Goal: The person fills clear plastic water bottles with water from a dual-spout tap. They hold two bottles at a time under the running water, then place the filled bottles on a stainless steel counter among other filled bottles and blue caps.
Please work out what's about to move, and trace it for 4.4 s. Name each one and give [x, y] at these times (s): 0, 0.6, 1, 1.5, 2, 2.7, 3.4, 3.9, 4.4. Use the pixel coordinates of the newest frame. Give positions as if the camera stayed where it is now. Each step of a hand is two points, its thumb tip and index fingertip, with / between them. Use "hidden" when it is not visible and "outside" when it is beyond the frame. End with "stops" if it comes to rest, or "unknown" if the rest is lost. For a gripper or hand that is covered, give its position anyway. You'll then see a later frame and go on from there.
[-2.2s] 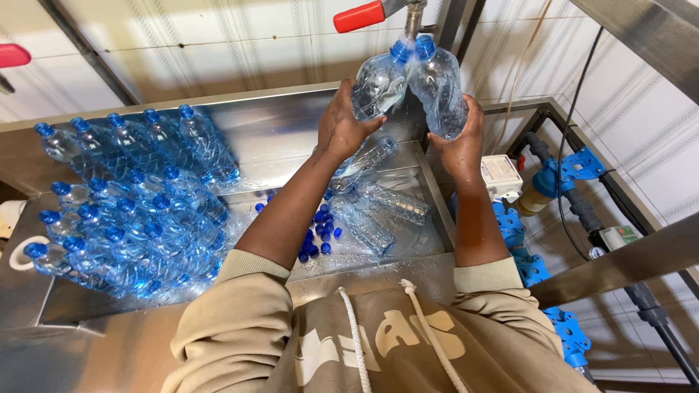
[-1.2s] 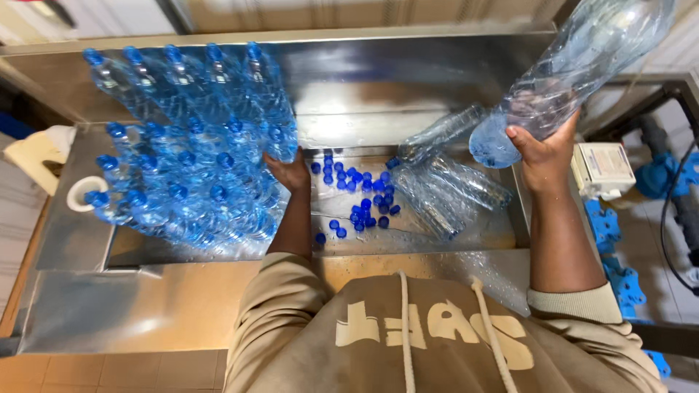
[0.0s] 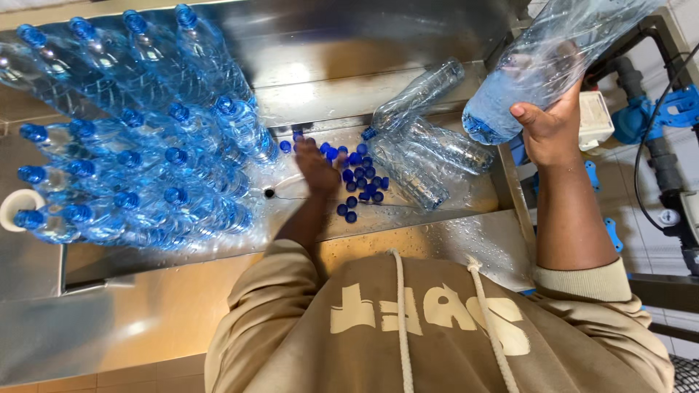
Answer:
clear plastic bottle with blue neck: [546, 63] [538, 66] [545, 47] [550, 24] [548, 10] [549, 21] stops
clear plastic bottle with blue neck: [417, 98] [417, 98] hidden hidden hidden [596, 20] [587, 26] stops
left hand: [356, 148]/[303, 126] [377, 90]/[344, 68] [616, 64]/outside [584, 55]/outside [572, 58]/outside [601, 50]/outside [606, 45]/outside [605, 46]/outside [601, 46]/outside
right hand: [513, 105]/[563, 37] [503, 110]/[559, 40] [495, 108]/[544, 40] [517, 60]/[505, 50] [538, 58]/[516, 55] [551, 114]/[605, 47] [548, 114]/[606, 45] [546, 111]/[599, 45] [546, 111]/[599, 47]

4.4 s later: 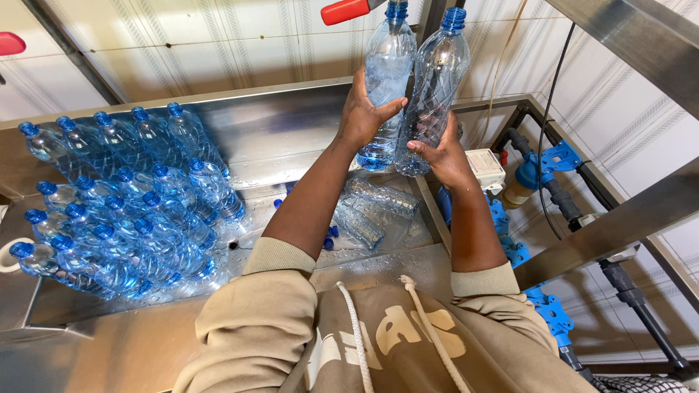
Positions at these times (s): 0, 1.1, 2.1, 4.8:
clear plastic bottle with blue neck: [387, 87] [387, 88] [370, 101] [215, 214]
clear plastic bottle with blue neck: [434, 96] [435, 95] [426, 86] [392, 118]
left hand: [415, 97]/[373, 57] [414, 99]/[376, 58] [395, 121]/[357, 84] [422, 98]/[386, 70]
right hand: [407, 143]/[439, 106] [408, 144]/[437, 107] [416, 134]/[450, 83] [379, 183]/[384, 169]

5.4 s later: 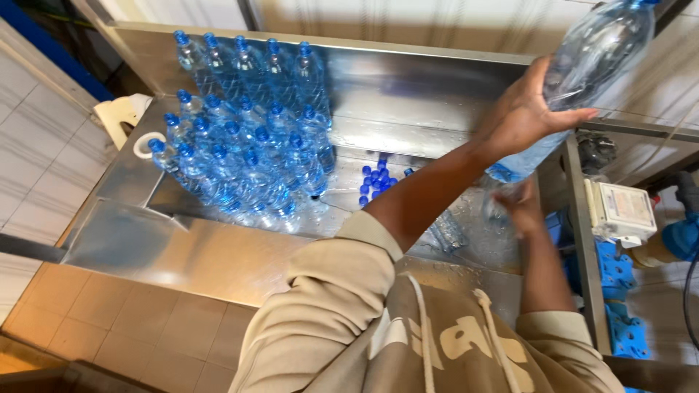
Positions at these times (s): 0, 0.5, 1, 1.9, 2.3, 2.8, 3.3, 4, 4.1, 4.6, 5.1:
clear plastic bottle with blue neck: [499, 207] [602, 135] [604, 138] [605, 135] [605, 135] [606, 133] [607, 134] [617, 136] [615, 136] [616, 134] [626, 135]
left hand: [610, 112]/[565, 47] [628, 114]/[583, 38] [633, 114]/[596, 45] [635, 113]/[590, 32] [635, 112]/[589, 33] [634, 113]/[585, 36] [634, 111]/[595, 33] [629, 112]/[589, 47] [628, 112]/[579, 39] [640, 109]/[590, 28] [631, 111]/[589, 45]
right hand: [487, 196]/[516, 173] [558, 177]/[605, 142] [557, 180]/[602, 143] [558, 178]/[598, 142] [558, 178]/[599, 140] [560, 176]/[606, 135] [554, 181]/[608, 136] [553, 180]/[605, 139] [551, 181]/[603, 139] [551, 180]/[613, 140] [555, 175]/[615, 140]

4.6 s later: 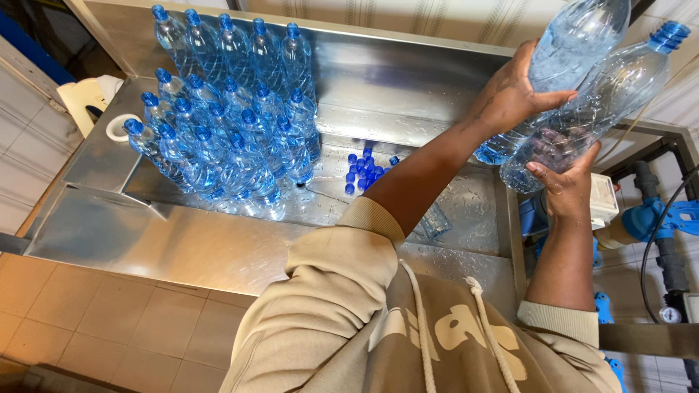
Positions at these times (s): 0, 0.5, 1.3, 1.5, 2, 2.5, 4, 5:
clear plastic bottle with blue neck: [557, 71] [562, 67] [535, 74] [512, 79] [370, 104] [285, 172] [285, 179] [285, 179]
clear plastic bottle with blue neck: [591, 109] [596, 109] [592, 94] [578, 87] [532, 95] [531, 94] [518, 110] [524, 98]
left hand: [611, 87]/[567, 10] [603, 89]/[566, 28] [567, 96]/[522, 39] [538, 105]/[506, 45] [402, 122]/[358, 77] [314, 174]/[261, 162] [568, 105]/[529, 45] [562, 103]/[551, 55]
right hand: [527, 160]/[583, 122] [531, 156]/[585, 122] [531, 145]/[607, 110] [531, 138]/[605, 98] [481, 139]/[550, 95] [489, 127]/[531, 87] [538, 121]/[544, 100] [529, 98]/[505, 93]

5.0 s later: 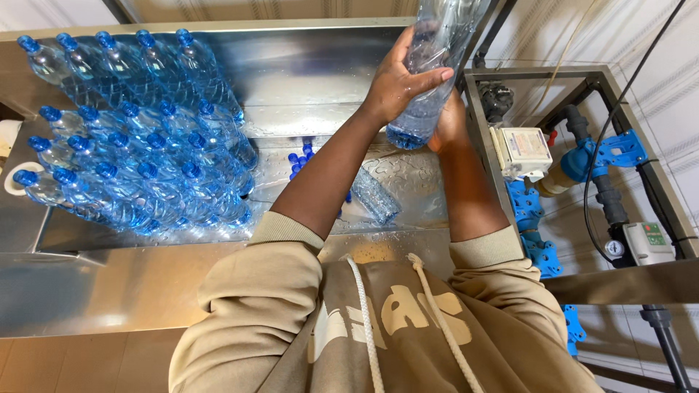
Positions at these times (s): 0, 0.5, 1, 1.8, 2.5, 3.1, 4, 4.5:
clear plastic bottle with blue neck: [434, 68] [434, 69] [435, 63] [434, 59] [436, 61] [436, 63] [430, 56] [432, 52]
clear plastic bottle with blue neck: [374, 195] [374, 195] [374, 195] [374, 195] [374, 195] [374, 195] [365, 190] [431, 142]
left hand: [463, 69]/[446, 20] [464, 67]/[429, 13] [461, 71]/[419, 18] [459, 71]/[428, 17] [460, 71]/[427, 21] [459, 72]/[421, 19] stops
right hand: [440, 67]/[420, 65] [437, 72]/[425, 75] [447, 72]/[428, 71] [437, 77]/[425, 74] [440, 80]/[427, 79] [435, 81]/[426, 82] [354, 214]/[376, 174] [431, 154]/[433, 144]

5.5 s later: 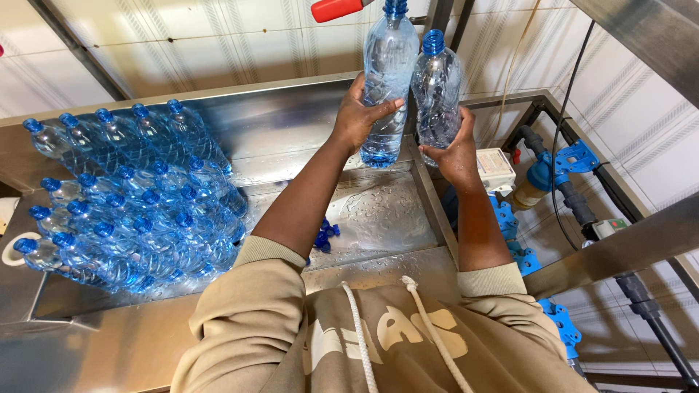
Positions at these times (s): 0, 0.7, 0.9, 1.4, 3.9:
clear plastic bottle with blue neck: [387, 87] [308, 150] [256, 187] [252, 192] [253, 183]
clear plastic bottle with blue neck: [437, 96] [392, 89] [374, 97] [383, 93] [388, 133]
left hand: [410, 101]/[391, 71] [329, 173]/[294, 146] [280, 185]/[236, 178] [269, 182]/[224, 182] [421, 98]/[377, 59]
right hand: [416, 148]/[458, 105] [378, 136]/[418, 83] [356, 135]/[395, 91] [373, 151]/[406, 100] [374, 265]/[366, 243]

